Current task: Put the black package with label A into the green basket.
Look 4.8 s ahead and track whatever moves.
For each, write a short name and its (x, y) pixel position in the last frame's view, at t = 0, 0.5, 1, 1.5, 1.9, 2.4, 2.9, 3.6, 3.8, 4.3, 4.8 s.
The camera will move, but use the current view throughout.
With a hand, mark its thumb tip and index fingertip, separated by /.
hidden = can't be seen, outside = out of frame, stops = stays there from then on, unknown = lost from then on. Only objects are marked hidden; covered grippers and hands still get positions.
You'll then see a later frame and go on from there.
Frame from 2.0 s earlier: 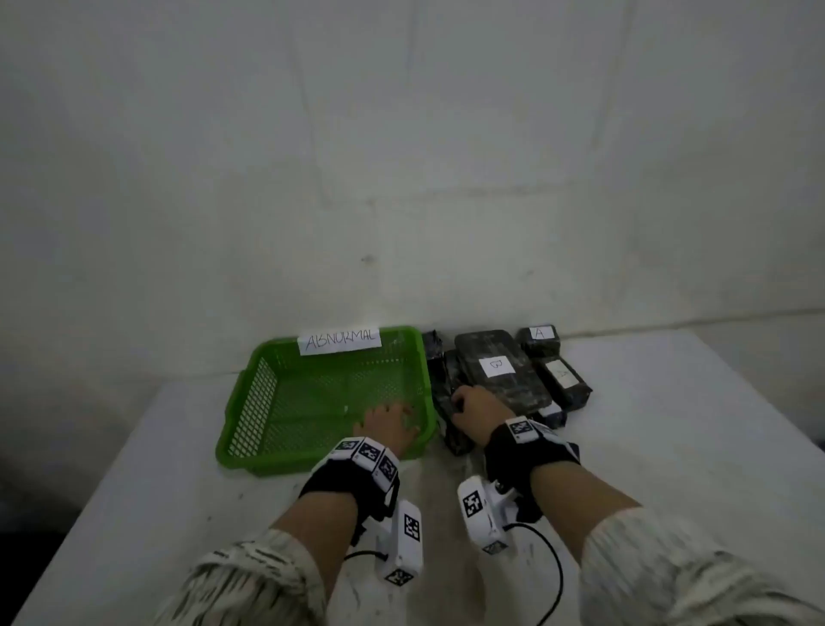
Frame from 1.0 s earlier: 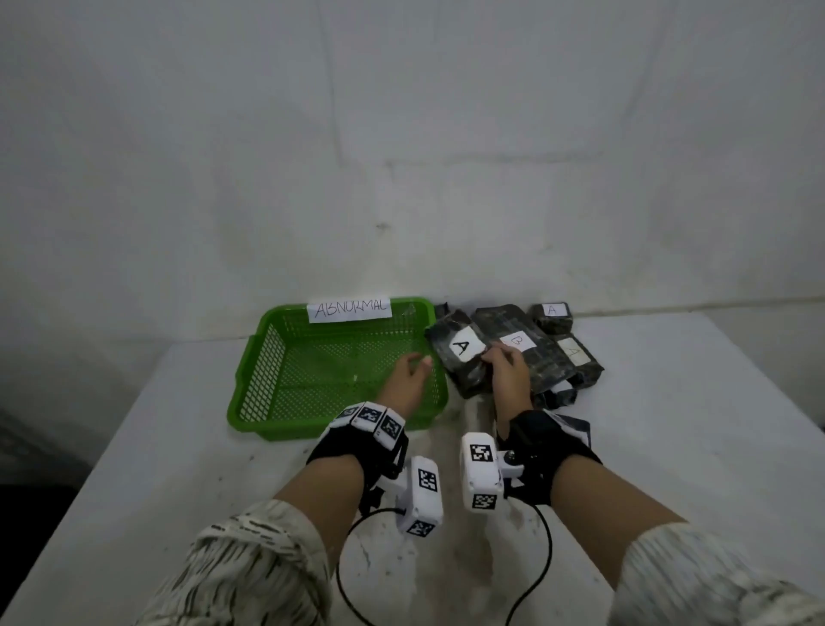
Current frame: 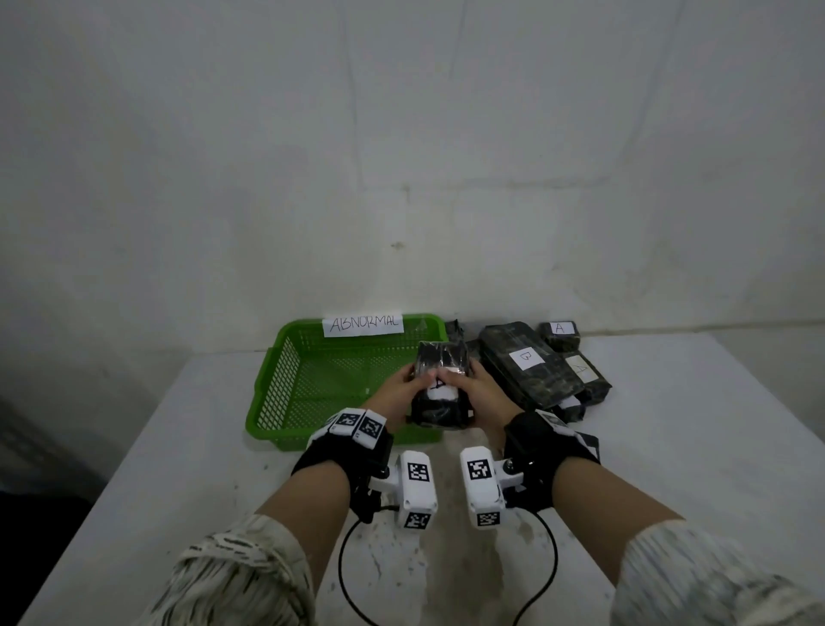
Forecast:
black wrapped package labeled A: (442, 385) (446, 373) (443, 378) (442, 389) (435, 394) (418, 395) (413, 397) (413, 404) (413, 394) (417, 388) (421, 388)
left hand: (436, 373)/(436, 370) (433, 393)/(431, 371) (434, 399)/(419, 363) (436, 385)/(417, 355) (426, 371)/(418, 357) (408, 371)/(400, 357) (398, 375)/(395, 366) (407, 377)/(403, 367) (401, 369)/(401, 362) (410, 402)/(400, 368) (407, 411)/(400, 370)
right hand: (437, 371)/(441, 360) (436, 391)/(445, 362) (440, 377)/(445, 363) (433, 384)/(440, 375) (431, 370)/(432, 374) (414, 388)/(415, 373) (405, 372)/(409, 355) (416, 368)/(413, 371) (412, 381)/(407, 372) (414, 396)/(416, 374) (419, 429)/(419, 372)

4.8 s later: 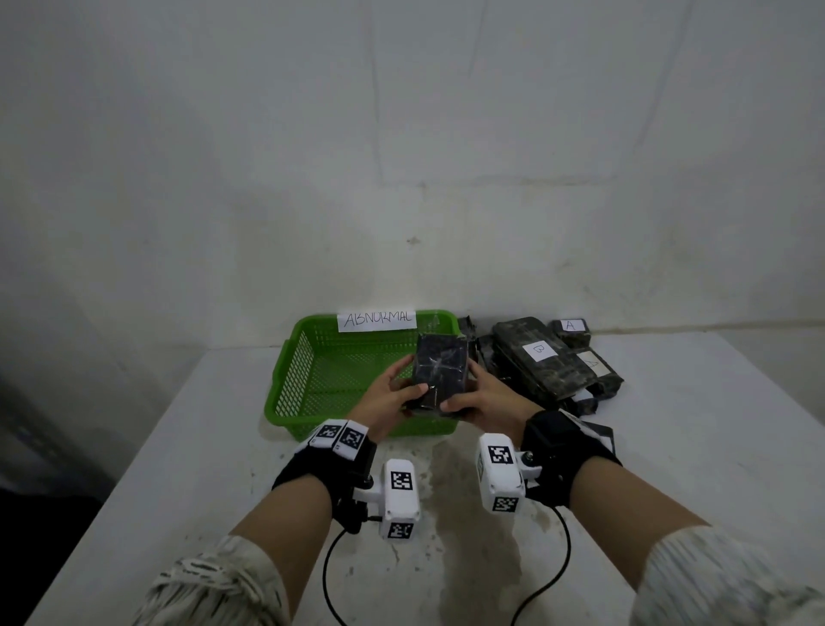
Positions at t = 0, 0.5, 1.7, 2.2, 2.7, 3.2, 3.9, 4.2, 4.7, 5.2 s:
black wrapped package labeled A: (440, 373) (424, 393) (439, 395) (423, 392) (419, 383) (410, 393) (432, 392) (424, 387) stops
left hand: (426, 395)/(418, 357) (424, 367)/(412, 360) (433, 367)/(432, 361) (420, 373)/(409, 355) (421, 377)/(404, 349) (421, 356)/(378, 349) (429, 359)/(427, 349) (416, 356)/(413, 343) (427, 363)/(404, 344) (420, 363)/(407, 348)
right hand: (438, 412)/(437, 358) (436, 385)/(426, 373) (428, 396)/(437, 368) (421, 389)/(420, 362) (422, 397)/(419, 357) (426, 391)/(431, 345) (433, 362)/(420, 355) (427, 375)/(423, 359) (425, 385)/(420, 362) (436, 359)/(422, 356)

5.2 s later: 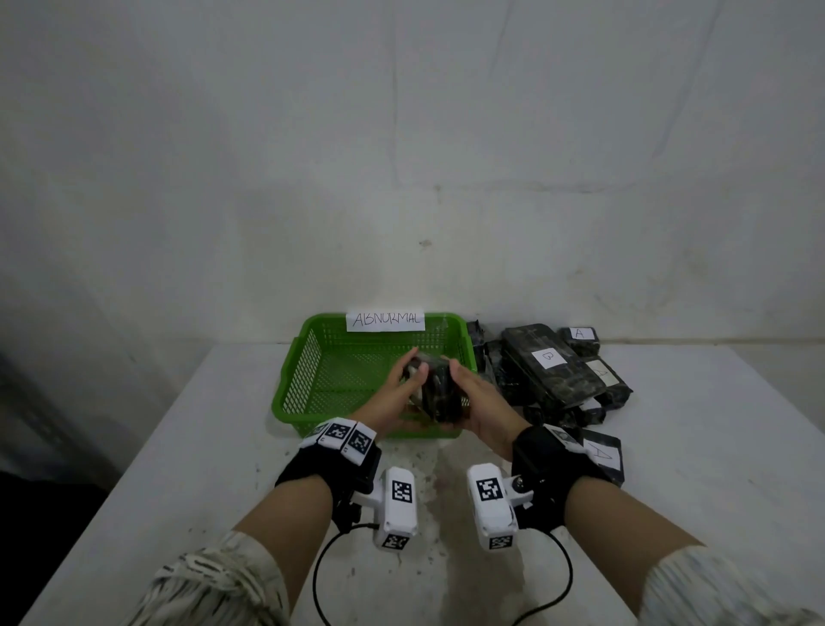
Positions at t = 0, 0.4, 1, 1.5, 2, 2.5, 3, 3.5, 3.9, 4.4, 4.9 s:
black wrapped package labeled A: (436, 387) (436, 385) (426, 383) (435, 385) (461, 369) (450, 382) (450, 384) (440, 392) (433, 395) (399, 378) (376, 353)
left hand: (431, 366)/(417, 350) (443, 383)/(423, 356) (429, 370)/(417, 362) (427, 363)/(420, 359) (418, 373)/(401, 335) (443, 368)/(425, 322) (454, 365)/(453, 353) (441, 365)/(438, 364) (431, 367)/(429, 366) (393, 351)/(379, 341) (301, 347)/(293, 346)
right hand: (447, 362)/(432, 359) (442, 355)/(434, 356) (432, 391)/(427, 360) (441, 372)/(432, 365) (512, 360)/(495, 367) (462, 365)/(437, 382) (447, 392)/(436, 379) (431, 387)/(421, 382) (429, 379)/(418, 378) (413, 372)/(414, 362) (389, 345)/(387, 349)

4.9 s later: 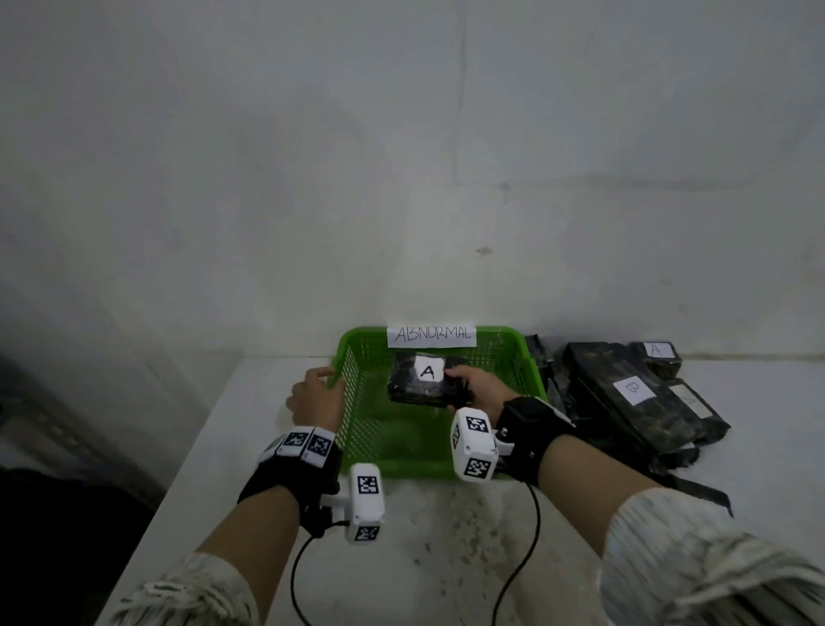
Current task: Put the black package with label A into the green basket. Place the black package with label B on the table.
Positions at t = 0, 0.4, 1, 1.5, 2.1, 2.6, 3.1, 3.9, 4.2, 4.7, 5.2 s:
black wrapped package labeled A: (427, 381) (397, 370) (385, 374) stops
small black wrapped package labeled B: (535, 350) (535, 350) (535, 350) (536, 355) (538, 361) (534, 364) (551, 339) (512, 411) (515, 426) (522, 430) (527, 454)
left hand: (343, 377)/(333, 373) (337, 386)/(335, 381) (337, 389)/(331, 382) (449, 390)/(428, 370) (552, 417)/(527, 387) (550, 415)/(529, 387) (555, 414)/(532, 386) (507, 411)/(482, 402) (504, 428)/(483, 424) (513, 425)/(498, 409) (526, 430)/(525, 423)
right hand: (446, 375)/(444, 381) (406, 365)/(413, 376) (403, 373)/(413, 379) (511, 352)/(521, 339) (549, 385)/(542, 354) (529, 371)/(530, 350) (557, 335)/(564, 326) (541, 400)/(536, 396) (535, 410)/(542, 408) (535, 430)/(543, 417) (535, 451)/(528, 448)

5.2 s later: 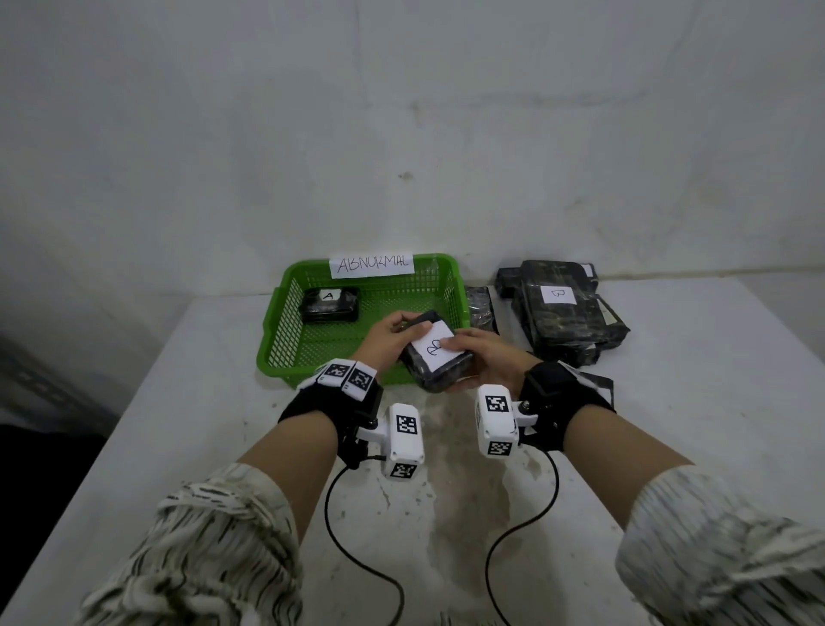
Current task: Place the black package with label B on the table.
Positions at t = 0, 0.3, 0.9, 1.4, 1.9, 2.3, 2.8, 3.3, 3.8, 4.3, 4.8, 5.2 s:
small black wrapped package labeled B: (434, 350) (438, 339) (439, 337) (434, 334) (439, 346) (438, 341) (442, 331) (441, 328) (445, 344) (432, 339) (431, 334) (437, 328)
left hand: (430, 327)/(429, 321) (430, 325)/(418, 313) (430, 329)/(418, 301) (421, 339)/(410, 306) (424, 303)/(438, 317) (433, 329)/(425, 313) (435, 334)/(422, 307) (433, 340)/(412, 300) (429, 311)/(436, 316) (432, 314)/(430, 302) (435, 328)/(421, 314) (418, 324)/(411, 306)
right hand: (438, 345)/(436, 345) (440, 340)/(436, 336) (436, 351)/(436, 327) (452, 323)/(449, 323) (443, 314)/(432, 323) (446, 312)/(435, 318) (447, 321)/(442, 316) (452, 318)/(446, 317) (439, 328)/(452, 325) (433, 355)/(437, 324) (430, 357)/(438, 322) (462, 312)/(459, 310)

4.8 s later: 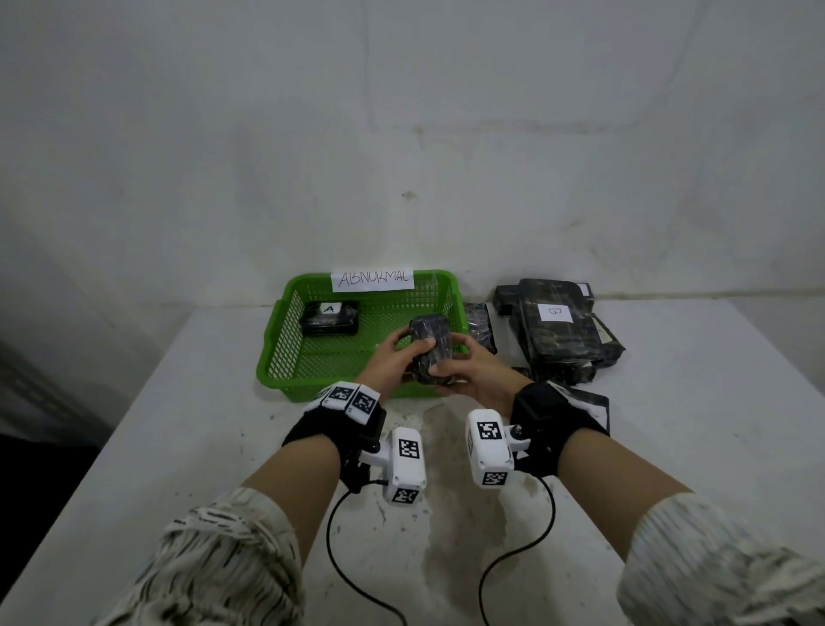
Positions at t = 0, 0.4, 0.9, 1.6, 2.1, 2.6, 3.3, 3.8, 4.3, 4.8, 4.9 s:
left hand: (434, 343)/(421, 329) (418, 338)/(411, 321) (415, 328)/(432, 340) (430, 331)/(427, 331) (412, 313)/(418, 328) (431, 323)/(423, 334) (425, 332)/(415, 335) (418, 342)/(410, 336) (410, 341)/(407, 352) (405, 329)/(414, 362) (407, 324)/(408, 342)
right hand: (429, 371)/(437, 337) (461, 328)/(458, 325) (435, 348)/(440, 334) (429, 368)/(424, 344) (426, 363)/(428, 330) (431, 337)/(427, 344) (433, 334)/(417, 347) (425, 349)/(412, 356) (454, 318)/(439, 331) (425, 341)/(441, 312) (432, 335)/(432, 327)

